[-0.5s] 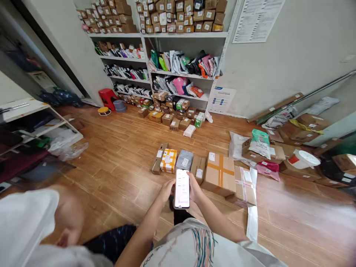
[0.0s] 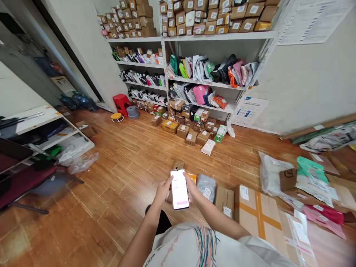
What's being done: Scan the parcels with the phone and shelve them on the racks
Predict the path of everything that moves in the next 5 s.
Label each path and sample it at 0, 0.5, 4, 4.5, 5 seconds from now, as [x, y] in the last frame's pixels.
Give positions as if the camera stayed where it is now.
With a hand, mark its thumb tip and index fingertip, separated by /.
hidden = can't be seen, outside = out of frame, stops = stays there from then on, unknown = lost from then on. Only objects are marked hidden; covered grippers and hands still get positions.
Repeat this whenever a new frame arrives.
smartphone: [179, 189] [153, 137] hidden [183, 92] [187, 92]
left hand: [173, 177]/[176, 184] [142, 134]/[145, 138] [182, 89]/[182, 89] [184, 90]/[186, 86] [185, 91]/[186, 88]

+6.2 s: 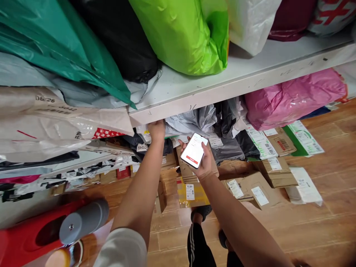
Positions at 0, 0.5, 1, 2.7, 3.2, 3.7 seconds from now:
smartphone: [194, 151] [191, 126] [201, 123] [254, 210] outside outside
white padded mailer with yellow-edged label: [145, 133] [146, 133] [147, 132] [158, 130] [157, 131] [156, 133]
light gray plastic mailer bag: [190, 121] [198, 116] [192, 115] [191, 123] stops
right hand: [201, 142]/[191, 138] [198, 118]/[194, 117] [205, 115]/[200, 110] [280, 209]/[231, 192] outside/[281, 257] outside

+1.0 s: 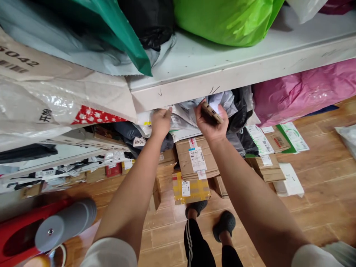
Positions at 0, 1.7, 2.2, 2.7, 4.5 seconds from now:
smartphone: [211, 113] [295, 218] outside outside hidden
white padded mailer with yellow-edged label: [147, 122] [158, 122] [157, 123] [156, 125] hidden
light gray plastic mailer bag: [201, 105] [197, 115] [197, 115] [197, 115] hidden
left hand: [170, 108]/[168, 118] [145, 128]/[146, 119] unknown
right hand: [218, 105]/[211, 99] [333, 218]/[259, 195] outside outside unknown

